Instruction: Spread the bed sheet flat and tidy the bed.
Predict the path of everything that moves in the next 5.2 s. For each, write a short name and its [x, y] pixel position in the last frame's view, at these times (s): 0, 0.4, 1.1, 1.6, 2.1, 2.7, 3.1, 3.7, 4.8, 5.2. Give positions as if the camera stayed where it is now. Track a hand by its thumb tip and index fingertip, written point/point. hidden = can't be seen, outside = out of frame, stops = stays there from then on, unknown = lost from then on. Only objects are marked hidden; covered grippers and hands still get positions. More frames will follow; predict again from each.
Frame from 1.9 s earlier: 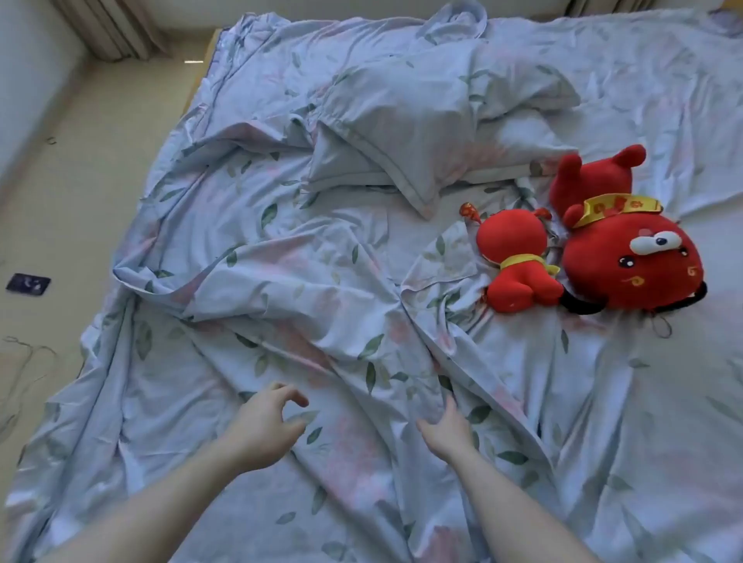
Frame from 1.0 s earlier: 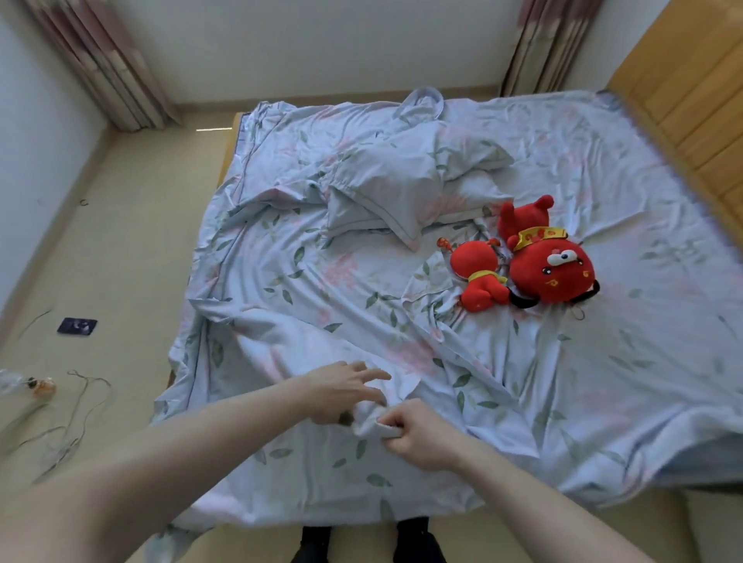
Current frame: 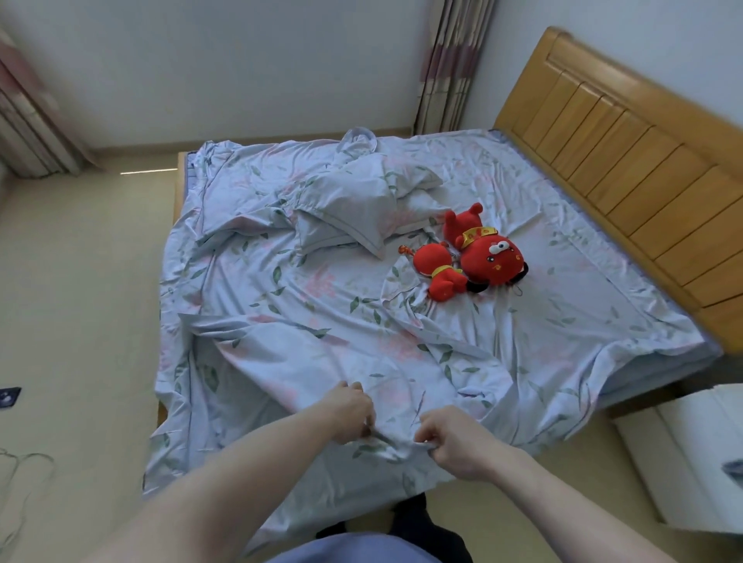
floral top sheet: [342, 319] [340, 318] [322, 332] [314, 328] [334, 353] [321, 424] [300, 419] [194, 390] [166, 428] [92, 422]
left hand: [360, 423]/[368, 422] [350, 389]/[347, 393] [328, 450]/[326, 452] [284, 390]/[327, 356] [277, 442]/[292, 432] [255, 474]/[318, 411] [231, 523]/[240, 530] outside [70, 444]/[104, 436] outside
right hand: [443, 441]/[445, 447] [458, 472]/[448, 464] [364, 405]/[371, 418] [300, 460]/[308, 468] [299, 517]/[313, 522] outside outside [85, 556]/outside outside outside

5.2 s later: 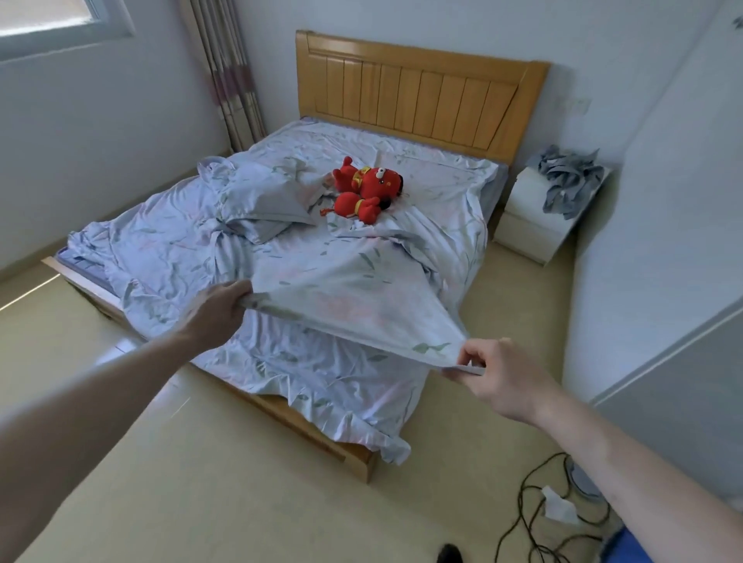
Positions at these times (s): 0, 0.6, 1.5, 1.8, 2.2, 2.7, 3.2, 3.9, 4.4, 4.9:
floral top sheet: [337, 279] [301, 338] [324, 338] [331, 332] [345, 324] [353, 330] [329, 327] [349, 318] stops
left hand: [241, 298]/[243, 304] [205, 404]/[195, 409] [250, 434]/[244, 439] [239, 450]/[234, 454] [273, 426]/[271, 427] [288, 450]/[284, 450] [287, 460]/[288, 463] [175, 422]/[179, 421] [186, 330]/[191, 329] [159, 303]/[164, 303]
right hand: [440, 370]/[468, 378] [425, 522]/[467, 528] [439, 524]/[472, 536] [435, 559]/[458, 560] [449, 505]/[465, 511] [452, 532]/[458, 539] [416, 520]/[406, 509] [290, 405]/[296, 396] [251, 340]/[262, 337] [226, 309]/[236, 308]

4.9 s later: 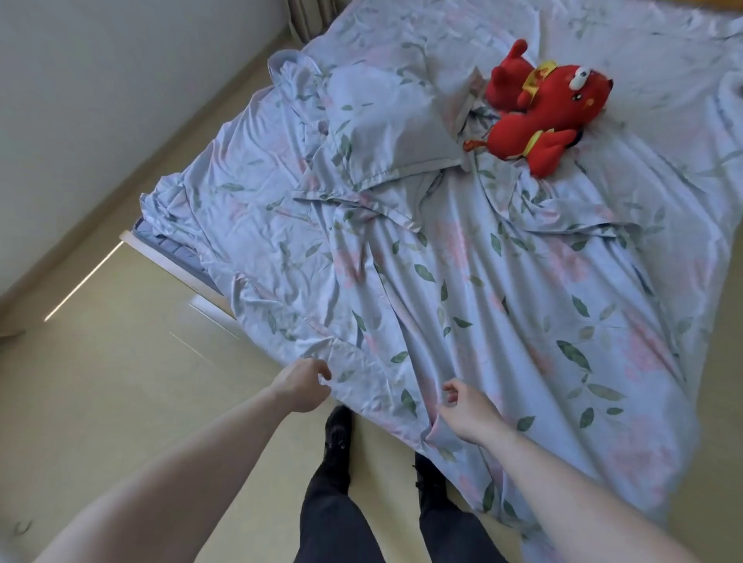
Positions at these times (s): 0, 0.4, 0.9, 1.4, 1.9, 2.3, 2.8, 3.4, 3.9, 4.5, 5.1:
floral top sheet: [511, 308] [511, 308] [511, 308] [511, 308] [440, 289] [443, 281] [468, 282] [438, 263] [371, 226] [347, 254] [297, 235]
floral bottom bed sheet: [261, 221] [261, 221] [273, 250] [261, 265] [413, 39] stops
left hand: [329, 385]/[330, 376] [259, 309]/[251, 305] [237, 311]/[238, 319] [202, 345]/[198, 345] [341, 315]/[334, 299] [346, 284]/[345, 289] [327, 284]/[351, 251] [288, 218]/[312, 217] [194, 138]/[200, 138] [198, 229]/[215, 228] [78, 114]/[95, 128]
right hand: [438, 401]/[442, 386] [359, 344]/[365, 334] [318, 351]/[315, 353] [316, 352]/[314, 348] [374, 358]/[377, 357] [357, 342]/[362, 342] [350, 355]/[358, 355] [343, 329]/[346, 331] [355, 338]/[362, 356] [324, 379]/[304, 374] [342, 404]/[342, 369]

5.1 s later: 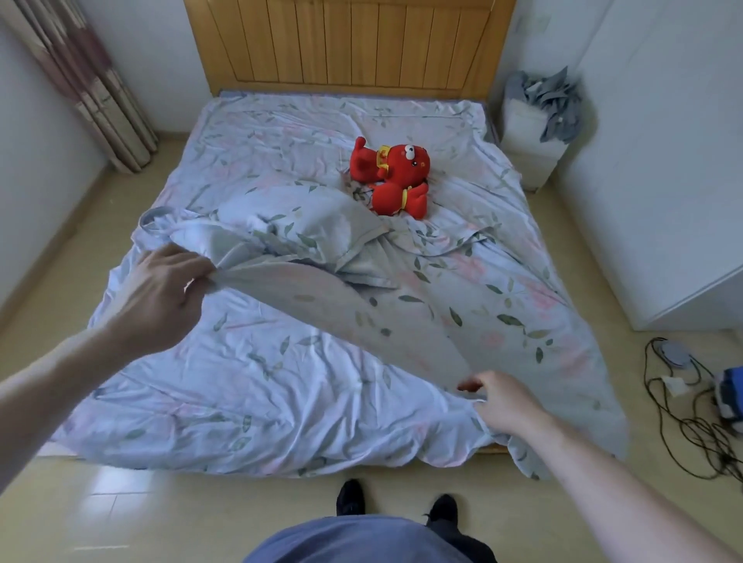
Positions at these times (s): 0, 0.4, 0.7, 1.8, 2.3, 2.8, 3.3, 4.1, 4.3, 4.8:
floral top sheet: [412, 296] [409, 322] [411, 313] [359, 323] [392, 318] [413, 324] [414, 338] [307, 329] [299, 339] [241, 391]
left hand: [206, 279]/[212, 287] [255, 338]/[242, 357] [275, 316]/[260, 326] [41, 451]/[36, 478] [287, 364]/[282, 359] [280, 344]/[294, 334] [258, 334]/[243, 357] [129, 326]/[131, 311] [83, 320]/[92, 315] outside
right hand: [475, 404]/[454, 384] [316, 352]/[305, 353] [341, 366]/[317, 366] [271, 349]/[262, 357] [310, 351]/[306, 359] [338, 368]/[334, 357] [350, 391]/[348, 395] [291, 388]/[326, 414] [295, 405]/[321, 424] [289, 472]/[288, 493]

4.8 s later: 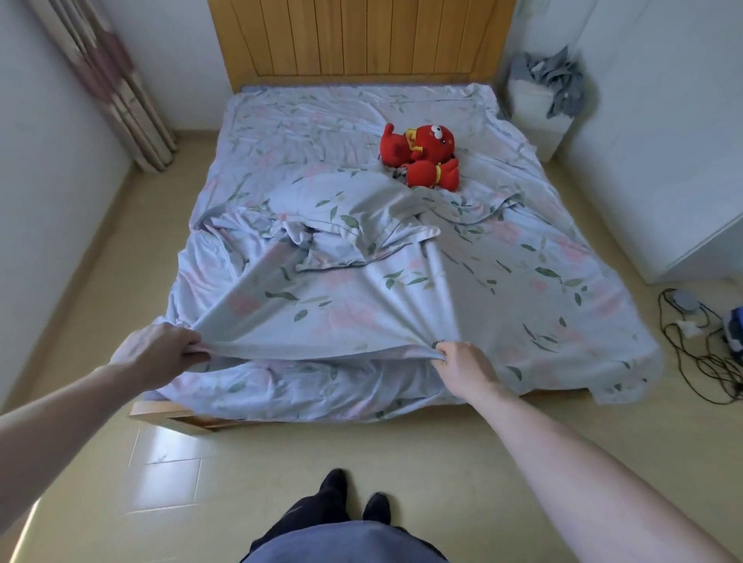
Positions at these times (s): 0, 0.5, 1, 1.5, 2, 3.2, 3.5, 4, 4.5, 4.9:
floral top sheet: [401, 296] [415, 326] [423, 336] [406, 329] [349, 313] [263, 343] [247, 342] [264, 349] [252, 367] [159, 375]
left hand: [211, 354]/[183, 358] [194, 412]/[162, 421] [246, 415]/[226, 421] [268, 385]/[234, 390] [199, 364]/[201, 363] outside/[31, 367] outside/[17, 393] outside/[6, 395] outside outside
right hand: [439, 360]/[450, 369] [454, 415]/[469, 431] [463, 451]/[465, 455] [277, 402]/[280, 363] [286, 358]/[282, 371] [163, 437]/[186, 386] [86, 394]/[84, 406] [113, 418]/[115, 426] [80, 432]/[88, 463] [19, 459]/[21, 491]

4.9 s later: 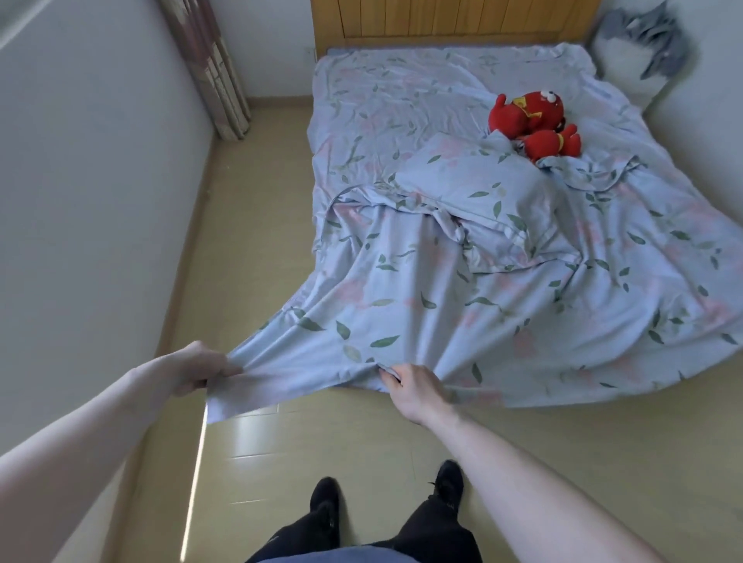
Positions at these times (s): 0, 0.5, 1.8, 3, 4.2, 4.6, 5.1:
floral top sheet: [499, 296] [431, 315] [408, 319] [512, 283] [444, 293] [450, 296] [466, 296]
left hand: [239, 379]/[225, 377] [198, 441]/[196, 428] [271, 471]/[266, 466] [383, 344]/[380, 341] [406, 352]/[395, 355] [390, 359]/[388, 358] [464, 338]/[456, 333]
right hand: [381, 369]/[404, 391] [338, 424]/[357, 447] [386, 482]/[386, 491] [476, 380]/[480, 376] [467, 367]/[468, 372] [498, 368]/[503, 374] [506, 348]/[504, 357]

